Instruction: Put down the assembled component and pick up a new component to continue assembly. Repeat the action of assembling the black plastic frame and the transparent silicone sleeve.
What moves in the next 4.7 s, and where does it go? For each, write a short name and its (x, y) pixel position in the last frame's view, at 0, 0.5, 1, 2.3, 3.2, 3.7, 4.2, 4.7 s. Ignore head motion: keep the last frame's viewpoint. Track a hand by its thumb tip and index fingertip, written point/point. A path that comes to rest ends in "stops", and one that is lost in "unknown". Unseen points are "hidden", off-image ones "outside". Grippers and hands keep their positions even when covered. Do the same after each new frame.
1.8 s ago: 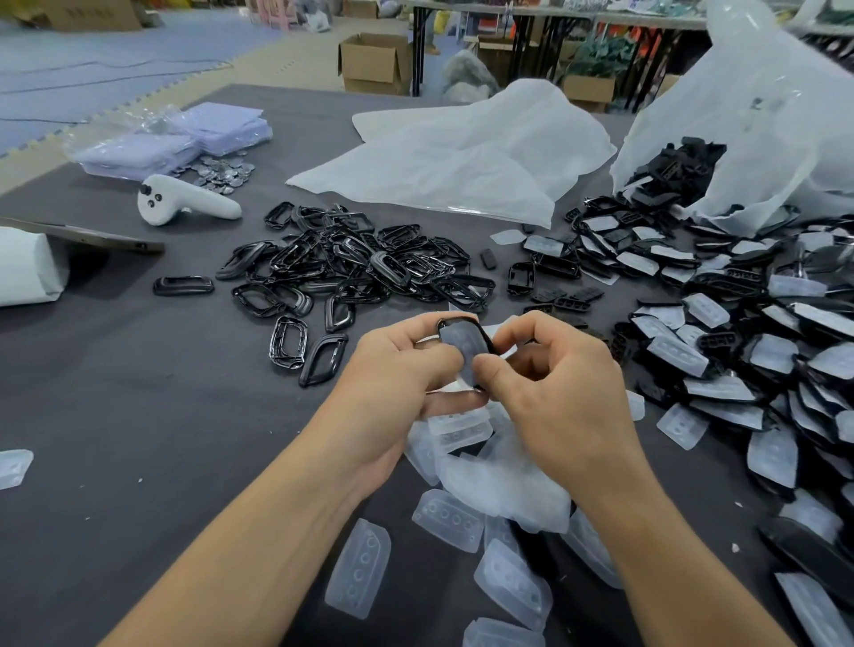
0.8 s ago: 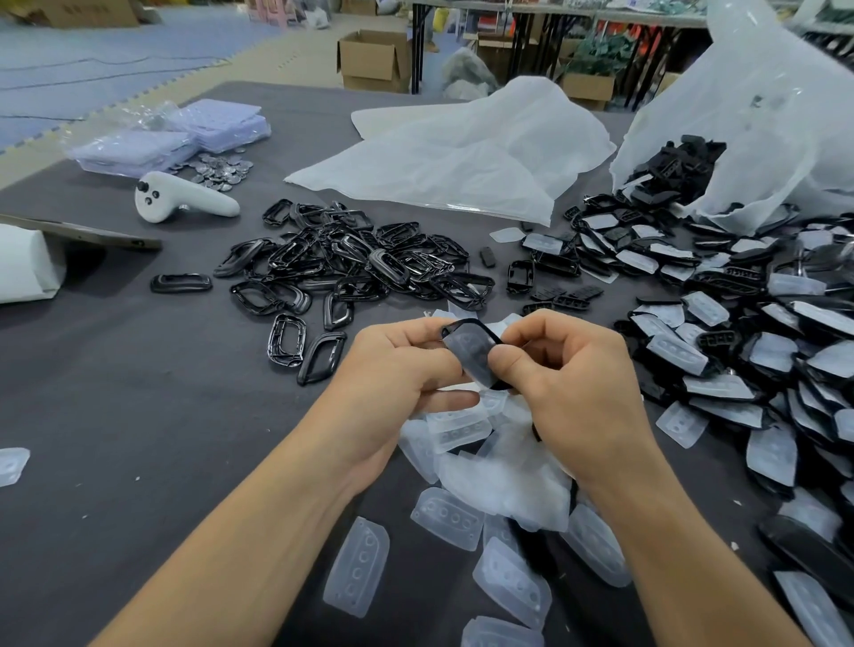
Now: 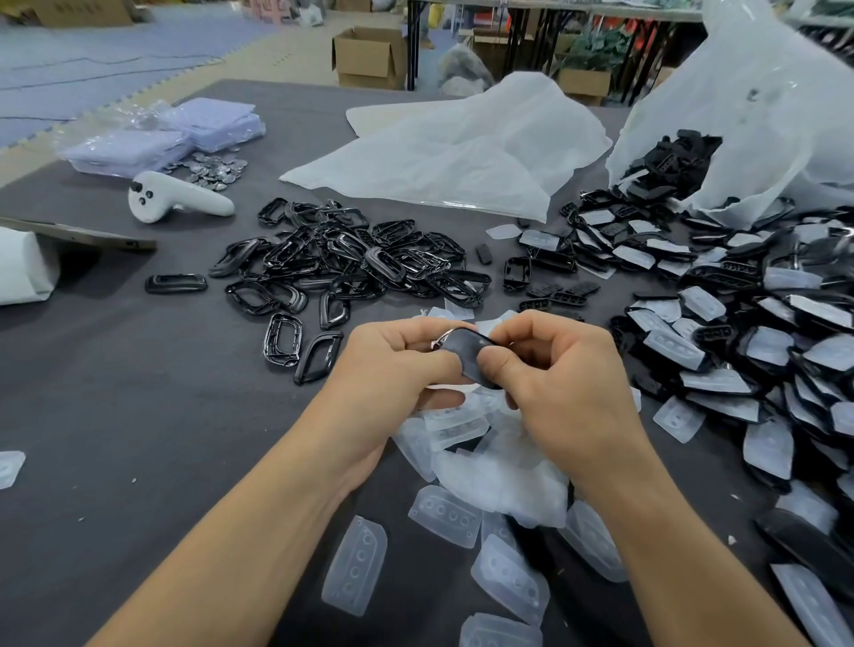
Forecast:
black key fob shell with silicone sleeve: (470, 355) (475, 361) (476, 366) (480, 357) (478, 360) (550, 339) hidden hidden
left hand: (460, 375)/(481, 345) (453, 368)/(480, 353) (461, 353)/(474, 352) (447, 356)/(462, 363) (439, 367)/(465, 362) (383, 328)/(411, 323) (363, 335)/(376, 327) (386, 340)/(383, 328)
right hand: (479, 352)/(482, 351) (487, 345)/(480, 353) (479, 340)/(476, 364) (481, 381)/(468, 327) (481, 385)/(465, 334) (547, 351)/(543, 315) (544, 341)/(520, 320) (527, 338)/(512, 326)

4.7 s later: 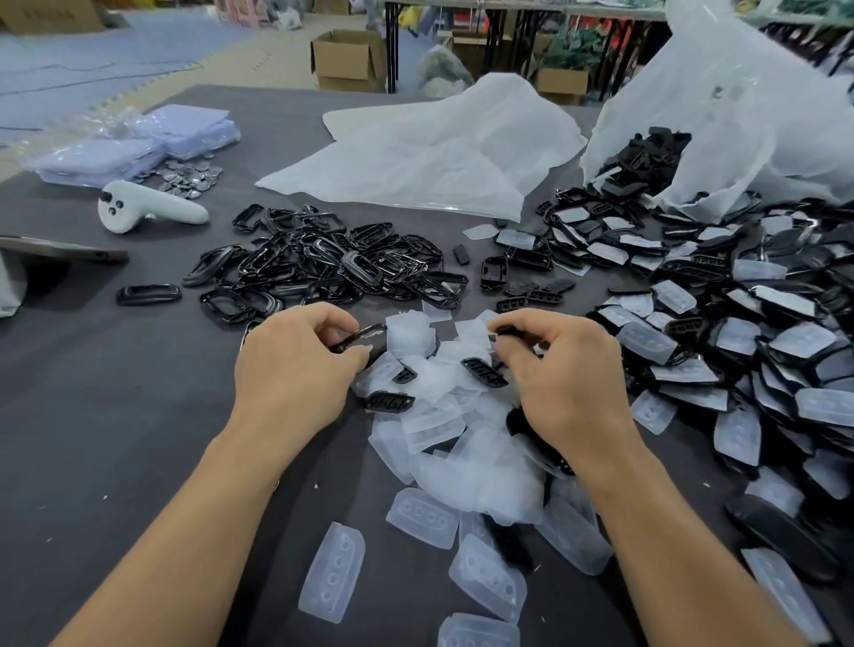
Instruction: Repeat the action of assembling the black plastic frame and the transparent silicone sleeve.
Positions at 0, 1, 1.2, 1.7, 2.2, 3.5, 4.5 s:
glossy black plastic frame: (355, 337) (409, 322) (410, 317) (437, 334) (439, 325) (433, 343) (447, 354)
small black button insert: (514, 335) (449, 341) (453, 343) (461, 337) (447, 356) hidden hidden
left hand: (363, 344)/(360, 332) (377, 325)/(405, 299) (377, 321)/(398, 290) (410, 334)/(420, 320) (405, 326)/(417, 318) (422, 357)/(422, 331) (433, 350)/(439, 338)
right hand: (503, 337)/(488, 326) (462, 350)/(463, 345) (476, 348)/(456, 333) (480, 339)/(470, 324) (457, 370)/(445, 343) (450, 354)/(436, 322) (448, 361)/(457, 363)

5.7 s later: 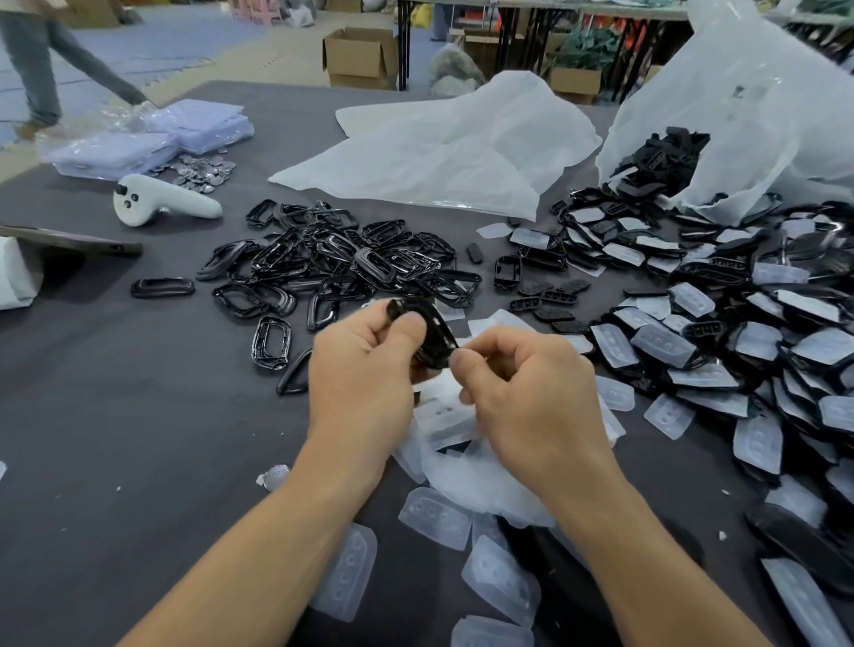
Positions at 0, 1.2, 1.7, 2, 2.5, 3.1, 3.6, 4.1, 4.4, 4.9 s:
glossy black plastic frame: (423, 332) (415, 357) (413, 346) (413, 346) (417, 348) (418, 348) (418, 349) (429, 352) (429, 355) (411, 336)
translucent silicone sleeve: hidden (452, 388) (468, 350) (501, 333) (487, 330) (478, 358) (463, 361) (462, 360) (459, 357) (486, 333)
left hand: (415, 319)/(440, 327) (414, 344)/(431, 347) (408, 325)/(433, 331) (408, 325)/(433, 329) (414, 330)/(434, 338) (414, 330)/(434, 336) (417, 333)/(437, 336) (430, 336)/(454, 341) (433, 338)/(462, 347) (407, 318)/(437, 323)
right hand: (456, 354)/(458, 377) (459, 399)/(462, 384) (473, 352)/(472, 325) (476, 342)/(485, 342) (466, 339)/(469, 349) (470, 391)/(460, 338) (466, 389)/(462, 338) (459, 385)/(458, 354) (456, 372)/(446, 356) (477, 333)/(473, 349)

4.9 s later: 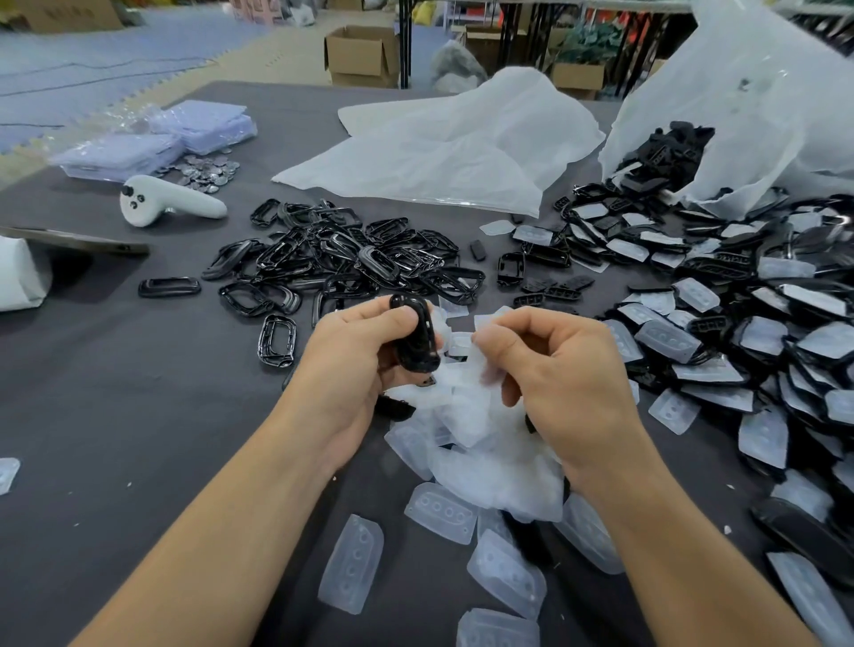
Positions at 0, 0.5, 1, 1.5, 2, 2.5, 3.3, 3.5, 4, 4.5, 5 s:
glossy black plastic frame: (415, 334) (393, 323) (411, 342) (416, 343) (400, 332) (401, 332) (404, 335) (410, 341) (449, 356) (435, 350) (452, 359)
translucent silicone sleeve: hidden hidden hidden hidden hidden hidden (471, 381) (489, 370) (482, 335) (464, 335) (463, 359)
left hand: (411, 315)/(440, 319) (386, 308)/(405, 308) (410, 319)/(434, 325) (422, 324)/(440, 325) (398, 311)/(422, 314) (398, 313)/(421, 316) (401, 314)/(423, 317) (406, 318)/(427, 324) (454, 338)/(482, 334) (441, 329)/(468, 328) (468, 340)/(483, 334)
right hand: (480, 330)/(476, 345) (493, 335)/(483, 333) (475, 365)/(480, 353) (497, 341)/(485, 316) (434, 462)/(423, 394) (470, 415)/(476, 400) (466, 369)/(455, 376) (478, 337)/(474, 354) (502, 303)/(472, 332) (460, 343)/(453, 338) (461, 347)/(462, 353)

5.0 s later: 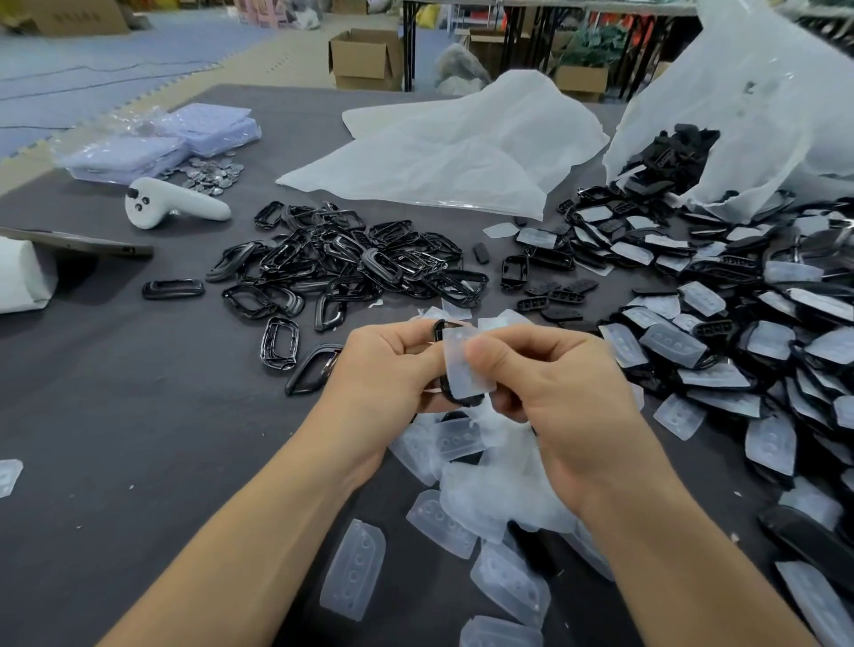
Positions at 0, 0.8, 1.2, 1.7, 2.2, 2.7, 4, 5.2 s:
glossy black plastic frame: (455, 362) (476, 365) (457, 353) (453, 355) (457, 356) (472, 354) (474, 353) (469, 364)
left hand: (471, 342)/(486, 336) (461, 369)/(480, 370) (448, 363)/(477, 353) (438, 344)/(451, 363) (445, 345)/(451, 331) (451, 344)/(456, 337) (447, 363)/(451, 337) (464, 349)/(473, 353)
right hand: (464, 349)/(465, 355) (463, 347)/(492, 353) (466, 345)/(484, 359) (460, 360)/(477, 364) (476, 355)/(471, 355) (484, 333)/(489, 349) (479, 357)/(473, 331) (470, 347)/(471, 352)

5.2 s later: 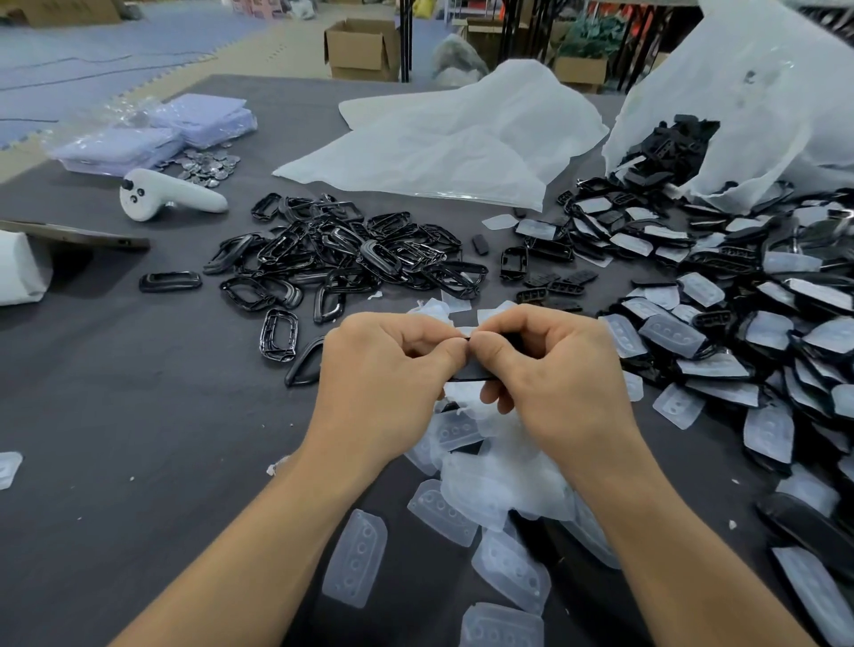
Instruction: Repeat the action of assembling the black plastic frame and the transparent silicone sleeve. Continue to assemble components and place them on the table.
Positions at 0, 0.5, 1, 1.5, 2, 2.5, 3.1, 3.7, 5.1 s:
glossy black plastic frame: (471, 355) (474, 354) (476, 350) (477, 351) (564, 327) (713, 338) stops
translucent silicone sleeve: (470, 358) (473, 355) (472, 351) (470, 351) (557, 326) (713, 335) stops
glossy black plastic frame: hidden hidden hidden (455, 278) (455, 278) (455, 278) (456, 281) (464, 307) (474, 347)
small black button insert: hidden hidden hidden hidden (501, 344) (501, 344) (496, 339) (498, 320) (484, 343)
left hand: (465, 341)/(474, 344) (454, 339)/(469, 340) (454, 336)/(465, 342) (445, 370)/(457, 349) (425, 323)/(437, 323) (377, 324)/(386, 300) (424, 290)/(447, 257) (457, 330)/(467, 315) (447, 355)/(470, 351)
right hand: (471, 338)/(473, 344) (503, 333)/(473, 334) (485, 358)/(473, 328) (484, 360)/(474, 331) (553, 343)/(557, 312) (538, 331)/(525, 313) (511, 329)/(491, 332) (510, 318)/(511, 331) (499, 368)/(482, 351)

